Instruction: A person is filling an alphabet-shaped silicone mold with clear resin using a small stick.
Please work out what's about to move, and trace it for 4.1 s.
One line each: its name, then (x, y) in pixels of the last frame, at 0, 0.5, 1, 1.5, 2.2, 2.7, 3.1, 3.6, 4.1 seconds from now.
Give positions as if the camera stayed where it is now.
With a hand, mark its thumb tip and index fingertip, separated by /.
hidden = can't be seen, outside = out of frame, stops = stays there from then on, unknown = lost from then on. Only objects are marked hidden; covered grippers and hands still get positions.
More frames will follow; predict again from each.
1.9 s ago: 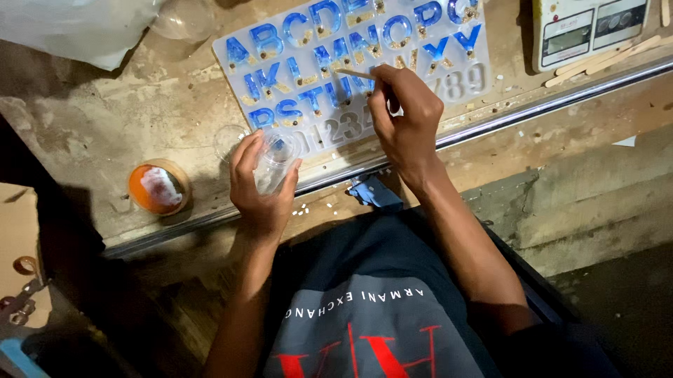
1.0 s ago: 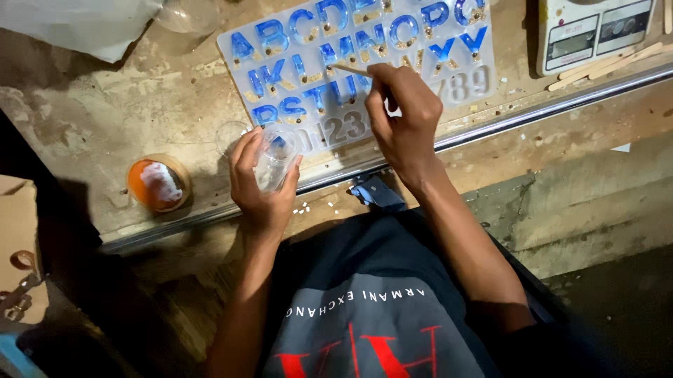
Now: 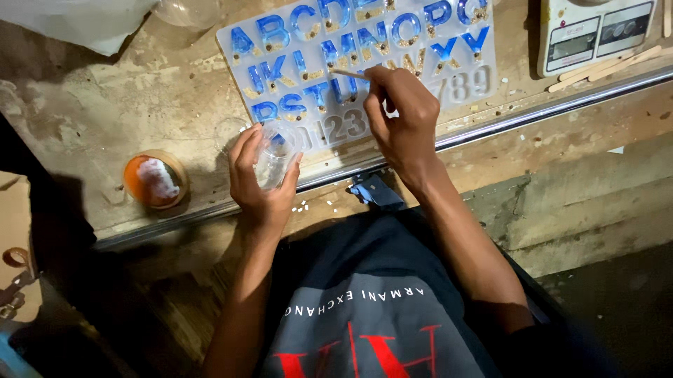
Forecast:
clear plastic cup: (273, 152) (273, 153) (282, 138) (310, 112) (308, 109) (305, 103) (303, 85) (297, 85) (280, 127)
wooden craft stick: (357, 75) (381, 55) (381, 78) (341, 114) (359, 88) (359, 81) (376, 60) (368, 63) (364, 67)
left hand: (296, 150)/(259, 135) (296, 151)/(258, 137) (299, 138)/(263, 118) (318, 117)/(298, 87) (320, 114)/(301, 89) (313, 109)/(302, 80) (294, 102)/(298, 61) (295, 100)/(288, 64) (291, 130)/(260, 111)
right hand: (373, 85)/(364, 81) (401, 62)/(392, 55) (421, 75)/(408, 71) (360, 118)/(345, 122) (374, 82)/(364, 86) (388, 67)/(373, 76) (417, 49)/(400, 54) (389, 65)/(377, 61) (376, 71)/(369, 67)

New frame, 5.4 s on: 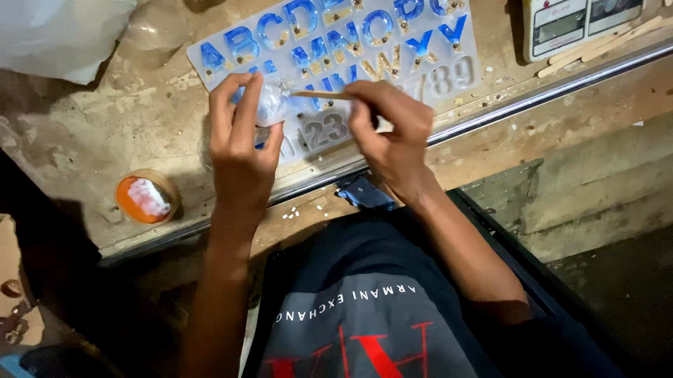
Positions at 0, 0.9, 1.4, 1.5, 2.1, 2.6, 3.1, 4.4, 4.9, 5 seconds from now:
clear plastic cup: (271, 102) (279, 94) (278, 94) (279, 94) (282, 98) (282, 96) (282, 99) (277, 87) (262, 84) (252, 91)
wooden craft stick: (329, 96) (332, 79) (333, 77) (333, 77) (327, 82) (336, 76) (332, 77) (339, 75) (333, 76) (332, 75)
left hand: (273, 113)/(260, 79) (270, 109)/(267, 71) (266, 112)/(264, 72) (266, 111)/(265, 74) (271, 113)/(273, 77) (269, 115)/(269, 75) (266, 115)/(268, 78) (258, 104)/(259, 69) (269, 98)/(245, 66) (266, 105)/(237, 72)
right hand: (358, 91)/(346, 89) (356, 82)/(346, 75) (351, 83)/(341, 79) (354, 84)/(343, 78) (345, 89)/(334, 84) (357, 83)/(348, 77) (354, 82)/(343, 78) (363, 81)/(353, 78) (354, 81)/(344, 78) (349, 82)/(340, 76)

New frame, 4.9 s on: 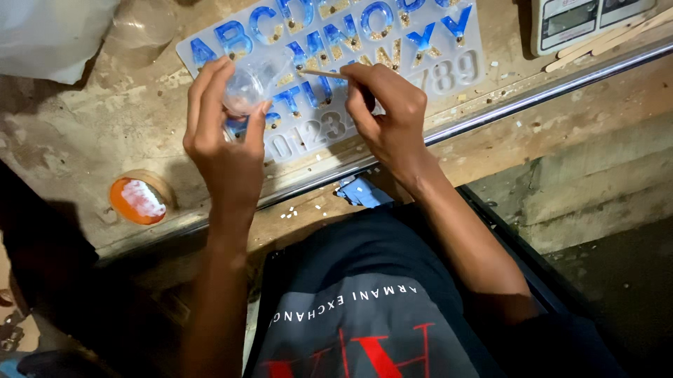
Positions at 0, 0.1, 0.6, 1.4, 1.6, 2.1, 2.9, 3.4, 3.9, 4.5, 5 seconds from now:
clear plastic cup: (256, 84) (245, 92) (254, 98) (264, 100) (262, 99) (231, 136) (239, 174) stops
wooden craft stick: (330, 75) (329, 74) (331, 73) (314, 71) (316, 73) (325, 81) (310, 81) (308, 84) (304, 80) (302, 68) (304, 62)
left hand: (263, 98)/(237, 65) (260, 105)/(228, 72) (266, 113)/(233, 79) (292, 106)/(244, 88) (291, 103)/(240, 87) (259, 135)/(212, 124) (266, 172)/(221, 163) (265, 169)/(219, 163) (265, 169)/(218, 161) stops
right hand: (352, 80)/(342, 77) (347, 81)/(337, 75) (354, 84)/(342, 78) (354, 99)/(343, 83) (358, 104)/(345, 86) (364, 88)/(352, 77) (326, 94)/(313, 84) (326, 96)/(310, 87) (324, 95)/(307, 88) (321, 82)/(306, 69) (327, 76)/(310, 70)

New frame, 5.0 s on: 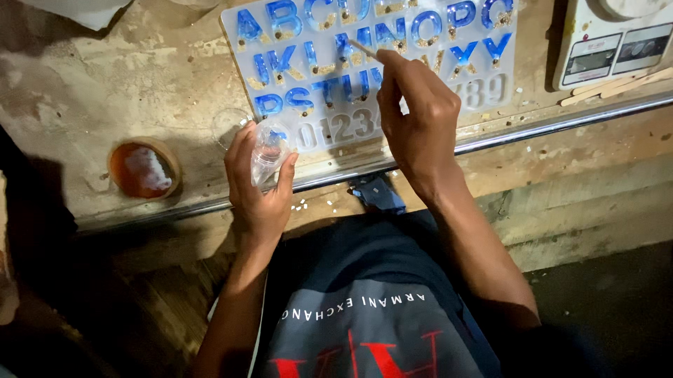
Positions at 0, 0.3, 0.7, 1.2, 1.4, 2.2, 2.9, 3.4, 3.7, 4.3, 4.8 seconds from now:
clear plastic cup: (269, 152) (268, 152) (272, 142) (328, 101) (331, 88) (320, 58) (317, 57) (314, 59) (312, 57) (316, 57) (326, 67)
wooden craft stick: (370, 53) (367, 49) (381, 57) (362, 87) (364, 74) (390, 42) (381, 40) (375, 39) (374, 38) (396, 44) (362, 63)
left hand: (293, 154)/(254, 136) (292, 154)/(253, 136) (291, 147)/(253, 125) (314, 111)/(308, 68) (320, 100)/(319, 57) (305, 75)/(306, 34) (292, 73)/(301, 38) (290, 74)/(293, 42) (292, 74)/(294, 40) (302, 72)/(297, 39) (315, 83)/(311, 56)
right hand: (388, 70)/(377, 61) (385, 69)/(375, 55) (398, 76)/(392, 62) (393, 97)/(378, 93) (389, 85)/(374, 76) (428, 37)/(412, 39) (402, 55)/(389, 45) (390, 52)/(381, 44) (392, 50)/(382, 42) (433, 52)/(419, 42) (397, 63)/(376, 53)

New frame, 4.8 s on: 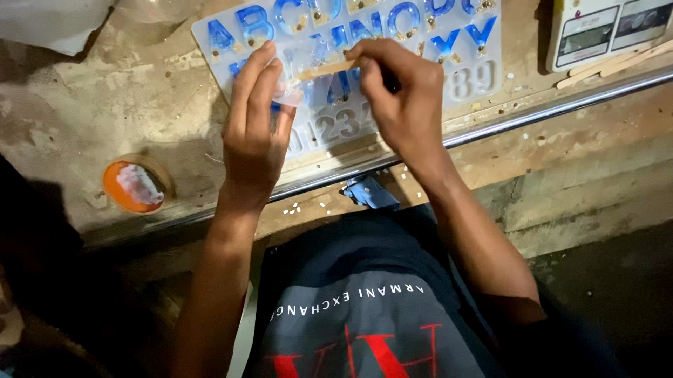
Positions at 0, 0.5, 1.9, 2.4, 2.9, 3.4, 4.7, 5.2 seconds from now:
clear plastic cup: (296, 76) (289, 67) (272, 156) (272, 152) (272, 150) (273, 149) (270, 147) (267, 152)
wooden craft stick: (329, 69) (350, 45) (334, 48) (328, 46) (328, 44) (325, 48) (334, 47) (342, 58)
left hand: (288, 91)/(276, 67) (290, 84)/(271, 51) (288, 159)/(260, 158) (287, 158)/(256, 154) stops
right hand: (365, 66)/(344, 57) (391, 36)/(374, 37) (356, 58)/(344, 49) (352, 53)/(338, 52) (353, 50)/(337, 49) (352, 55)/(336, 54) (358, 55)/(344, 53) (368, 65)/(353, 67)

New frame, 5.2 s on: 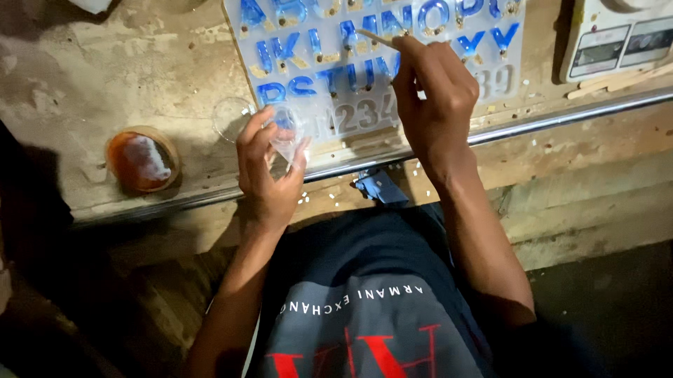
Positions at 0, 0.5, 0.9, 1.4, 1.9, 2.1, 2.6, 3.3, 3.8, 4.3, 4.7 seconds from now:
wooden craft stick: (381, 40) (373, 52) (378, 46) (400, 44) (397, 31) (399, 41) (398, 35) (381, 55) (373, 40) (375, 40) (393, 36)
left hand: (305, 141)/(280, 132) (299, 144)/(280, 132) (299, 143)/(279, 133) (302, 143)/(278, 129) (299, 143)/(275, 126) (302, 141)/(277, 124) (301, 145)/(277, 124) (302, 142)/(276, 125) (301, 138)/(276, 126) (301, 139)/(274, 124) (303, 140)/(261, 120)
right hand: (404, 50)/(392, 49) (394, 62)/(384, 59) (402, 61)/(387, 61) (422, 59)/(411, 52) (416, 47)/(409, 38) (424, 57)/(409, 50) (419, 50)/(411, 42) (403, 67)/(392, 62) (397, 55)/(385, 47) (396, 56)/(386, 48) (425, 57)/(410, 41)

